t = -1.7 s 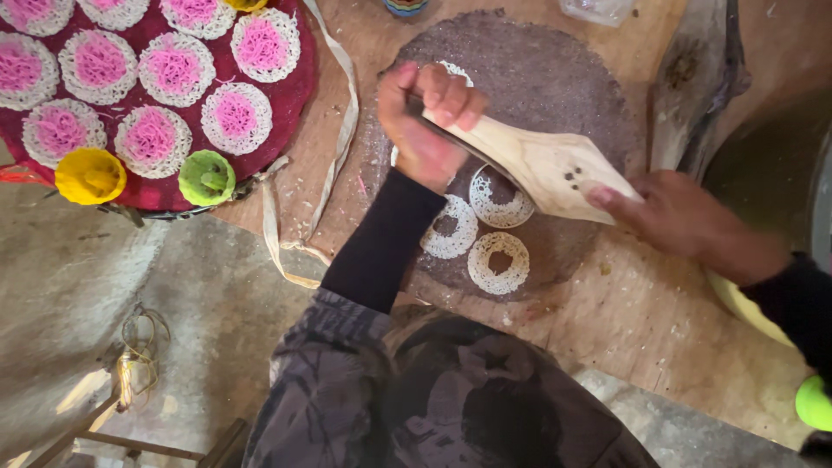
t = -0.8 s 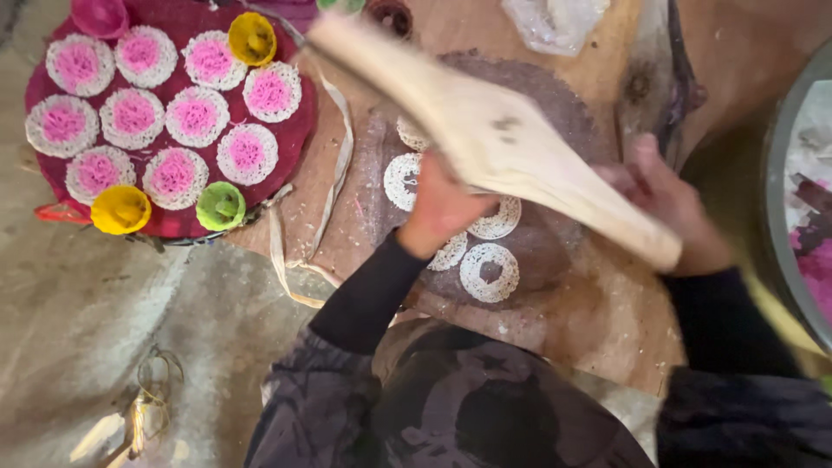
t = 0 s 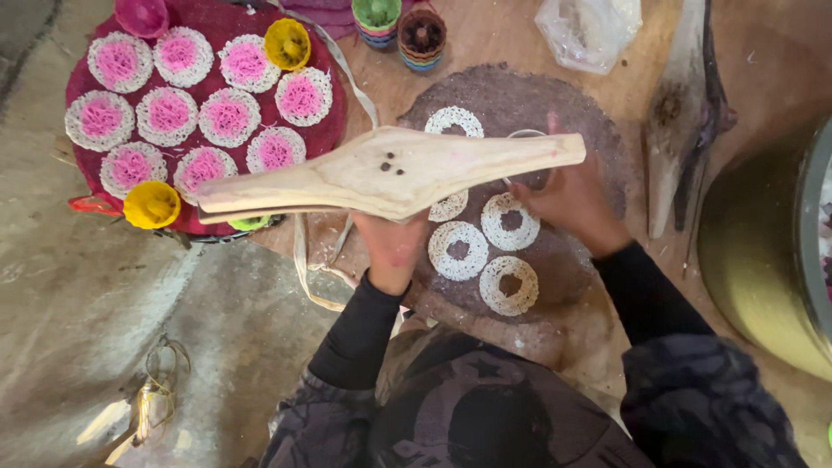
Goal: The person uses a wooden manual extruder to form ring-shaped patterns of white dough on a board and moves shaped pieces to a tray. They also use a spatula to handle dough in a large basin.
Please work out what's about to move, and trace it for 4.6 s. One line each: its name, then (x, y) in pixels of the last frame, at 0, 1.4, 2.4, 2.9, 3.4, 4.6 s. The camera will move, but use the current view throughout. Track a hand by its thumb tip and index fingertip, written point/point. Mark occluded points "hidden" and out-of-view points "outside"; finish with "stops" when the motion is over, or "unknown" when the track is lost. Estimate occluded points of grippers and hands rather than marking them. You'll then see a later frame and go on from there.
pale wooden extruder plunger: (390, 166) (728, 380) (653, 224) (634, 238) (647, 198) (670, 164)
dark-handled extruder barrel: (338, 211) (521, 283) (478, 224) (528, 318) (596, 291) (608, 281)
thin white ring mold: (526, 149) (545, 172) stops
dark wooden spatula: outside outside outside outside outside (818, 243)
left hand: (432, 189)/(398, 161) (494, 308)/(489, 279) (560, 248)/(543, 218) (579, 314)/(589, 279) (632, 270)/(631, 245) (635, 286)/(639, 220)
right hand: (514, 192)/(554, 120) (748, 406)/(783, 440) (622, 305)/(612, 289) (747, 237)/(744, 195) (658, 344)/(695, 321) (822, 240)/outside

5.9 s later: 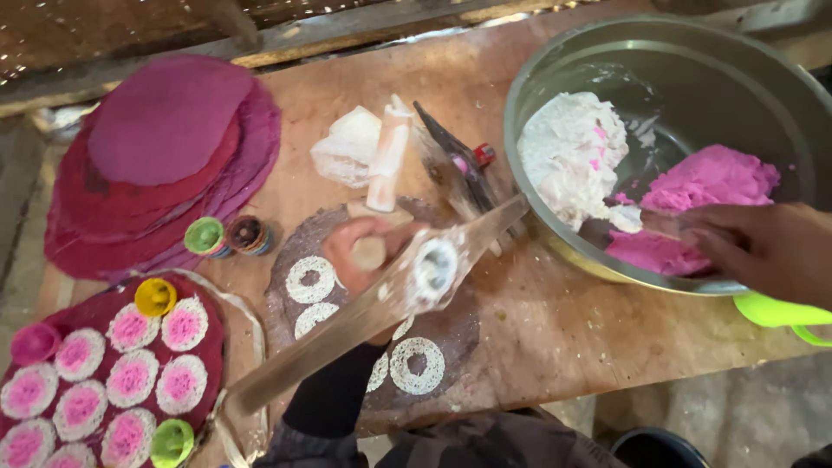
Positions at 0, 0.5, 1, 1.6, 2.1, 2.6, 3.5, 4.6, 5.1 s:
pale wooden extruder plunger: (381, 202) (370, 190) (351, 194) (359, 216) (454, 320) (523, 271) (444, 223) (393, 251) (382, 246)
dark-handled extruder barrel: (429, 269) (453, 243) (407, 242) (240, 273) (275, 292) (373, 310) (403, 257) (366, 279) (344, 264)
dark wooden spatula: (663, 224) (496, 263) (486, 231) (628, 177) (646, 200) stops
left hand: (431, 240)/(384, 229) (448, 230)/(435, 204) (427, 230)/(379, 205) (255, 269)/(264, 224) (363, 257)/(344, 222) (406, 327)/(378, 285) (245, 275)/(289, 193) (245, 236)/(269, 248) (241, 228)/(260, 242)
right hand: (684, 239)/(680, 221) (542, 288)/(505, 250) (527, 270)/(520, 251) (651, 208)/(646, 201) (450, 300)/(435, 284) (526, 276)/(505, 203) (486, 255)/(475, 261) (440, 248)/(486, 273) (419, 248)/(471, 261)

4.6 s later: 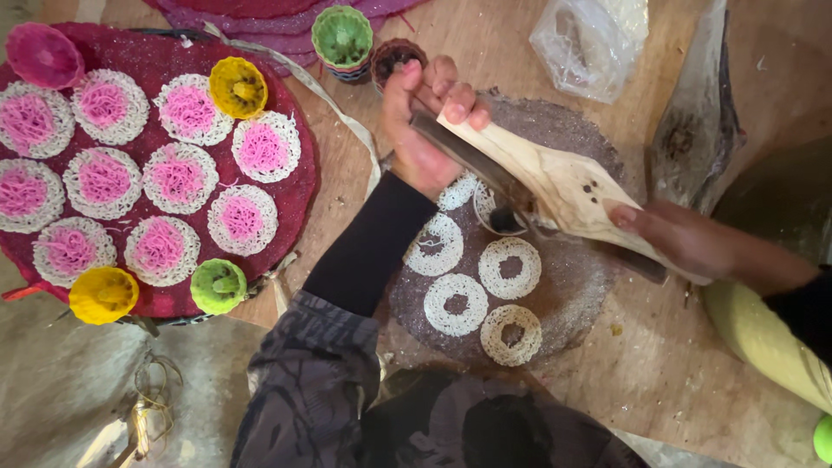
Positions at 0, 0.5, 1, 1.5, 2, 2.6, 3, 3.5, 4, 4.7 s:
pale wooden extruder plunger: (576, 192) (569, 179) (578, 198) (544, 149) (399, 179) (396, 212) (427, 250) (721, 297) (732, 306) (647, 200)
dark-handled extruder barrel: (517, 202) (504, 168) (519, 203) (469, 169) (342, 223) (351, 257) (402, 295) (661, 278) (676, 277) hidden
thin white ring mold: (501, 208) (501, 208) (501, 208) (501, 208) (523, 230) (579, 220) (599, 345) (613, 463) stops
round gray-brown mesh mat: (501, 237) (501, 237) (501, 237) (501, 237) (501, 237) (501, 237) (501, 237) (501, 237) (488, 235) (482, 245)
left hand: (411, 60)/(432, 95) (408, 41)/(422, 78) (400, 68)/(467, 54) (542, 197)/(533, 138) (447, 211)/(409, 166) (444, 246)/(415, 206) (470, 288)/(438, 243) (609, 361)/(610, 360) (534, 375)/(549, 353) (382, 318)/(368, 297)
right hand: (614, 211)/(630, 260) (600, 203)/(631, 243) (614, 222)/(661, 271) (652, 170)/(593, 195) (501, 225)/(546, 151) (541, 232)/(586, 158) (543, 330)/(581, 275) (651, 362)/(654, 328) (665, 353)/(681, 321) (608, 250)/(655, 210)

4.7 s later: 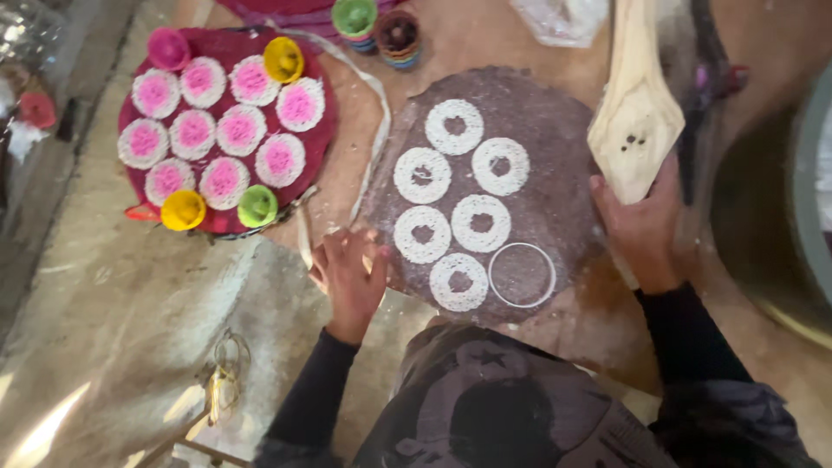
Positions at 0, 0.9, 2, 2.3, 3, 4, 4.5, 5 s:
pale wooden extruder plunger: (634, 127) (562, 102) (549, 204) (613, 263) (708, 350) (752, 244) (584, 234) (619, 253)
dark-handled extruder barrel: hidden (588, 74) (465, 197) (554, 243) (514, 261) (565, 299) (415, 230) (482, 310)
round gray-brown mesh mat: (484, 195) (489, 198) (505, 180) stops
left hand: (385, 256)/(372, 236) (389, 234)/(379, 226) (551, 244)/(566, 165) (547, 268)/(569, 218) (491, 296)/(496, 259) (578, 338)/(620, 190) (513, 251)/(478, 230) (555, 319)/(534, 306)
right hand: (598, 184)/(645, 138) (582, 147)/(611, 105) (574, 287)/(619, 191) (662, 88)/(676, 31) (676, 321)/(723, 333) outside (760, 257)/(761, 195) (736, 233)/(728, 214)

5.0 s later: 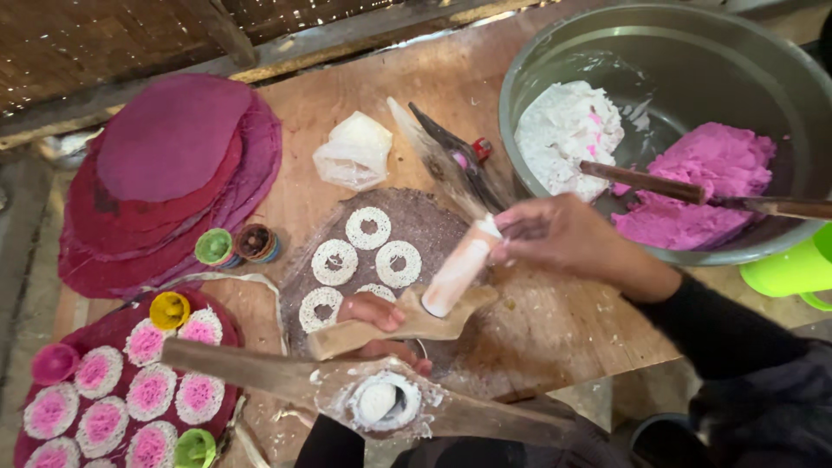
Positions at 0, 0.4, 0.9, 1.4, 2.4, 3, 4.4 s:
pale wooden extruder plunger: (439, 302) (419, 277) (403, 280) (406, 245) (410, 149) (381, 128) (523, 219)
dark-handled extruder barrel: (381, 400) (373, 392) (388, 401) (404, 353) (486, 208) (453, 167) (350, 308)
dark wooden spatula: (642, 182) (637, 182) (652, 109) (641, 150) (656, 231) (560, 189) (613, 192)
left hand: (437, 372)/(411, 371) (424, 328)/(397, 330) (415, 355)/(380, 337) (428, 319)/(411, 302) (478, 201)/(466, 181) (422, 167)/(429, 142) (385, 312)/(355, 288)
right hand: (508, 247)/(502, 238) (571, 163)/(578, 143) (634, 112)/(632, 120) (595, 160)/(598, 160) (575, 227)/(543, 198) (575, 205)/(568, 190) (531, 223)/(488, 226)

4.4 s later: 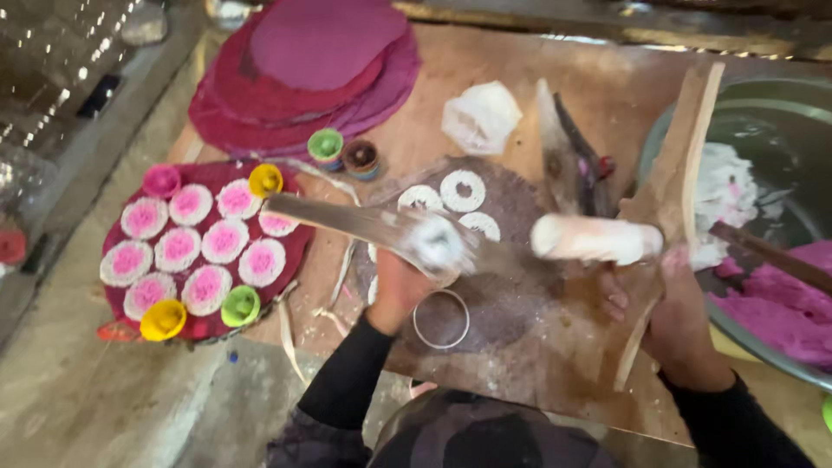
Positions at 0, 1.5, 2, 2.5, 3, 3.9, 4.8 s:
pale wooden extruder plunger: (650, 241) (484, 296) (489, 305) (494, 295) (480, 308) (379, 270) (458, 319)
dark-handled extruder barrel: (432, 244) (445, 315) (451, 325) (450, 308) (444, 329) (383, 313) (349, 323)
thin white ring mold: (441, 319) (441, 319) (441, 319) (441, 319) (441, 319) (446, 325) (492, 277)
left hand: (461, 265)/(446, 229) (333, 249)/(366, 266) (337, 261)/(366, 282) (351, 250)/(372, 276) (337, 266)/(362, 290) (417, 293)/(390, 272) (477, 330)/(467, 289)
right hand: (663, 247)/(602, 233) (539, 309)/(540, 327) (540, 324)/(571, 344) (538, 318)/(578, 323) (524, 327)/(576, 344) (444, 364)/(461, 296) (610, 280)/(592, 224)

